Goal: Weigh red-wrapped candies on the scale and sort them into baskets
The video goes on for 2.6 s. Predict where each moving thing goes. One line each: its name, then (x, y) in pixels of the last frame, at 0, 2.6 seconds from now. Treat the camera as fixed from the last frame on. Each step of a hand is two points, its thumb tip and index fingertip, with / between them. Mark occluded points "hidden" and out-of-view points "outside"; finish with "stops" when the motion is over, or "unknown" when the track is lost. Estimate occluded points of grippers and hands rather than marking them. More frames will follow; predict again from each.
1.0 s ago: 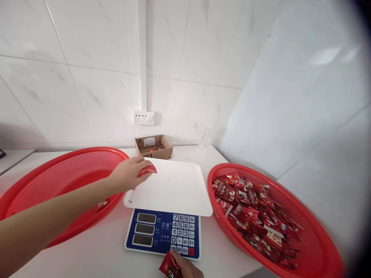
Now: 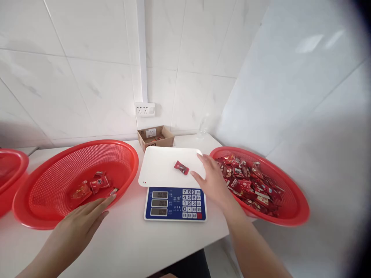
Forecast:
right hand: (193, 169)/(197, 155) (200, 162)/(196, 151)

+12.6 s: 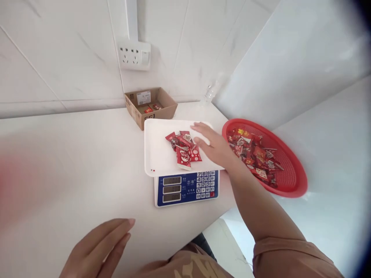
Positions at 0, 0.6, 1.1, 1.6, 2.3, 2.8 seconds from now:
handful of red-wrapped candies: (184, 148) (184, 148) (184, 148) (184, 148) (186, 149) (196, 148)
right hand: (193, 139)/(188, 129) (241, 180)/(235, 175) (229, 190)/(225, 192) (229, 195)/(227, 193) (192, 166)/(183, 156) (198, 160)/(194, 145)

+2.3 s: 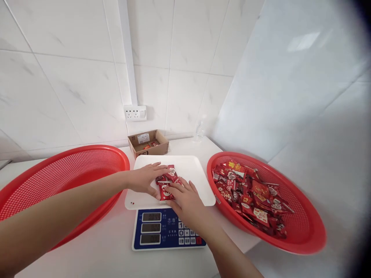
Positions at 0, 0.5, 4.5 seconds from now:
handful of red-wrapped candies: (168, 182) (179, 181) (86, 193)
left hand: (162, 199)/(172, 170) (174, 188)/(178, 172) (159, 197)/(160, 187)
right hand: (170, 200)/(164, 189) (178, 194)/(176, 178) (223, 182)/(217, 167)

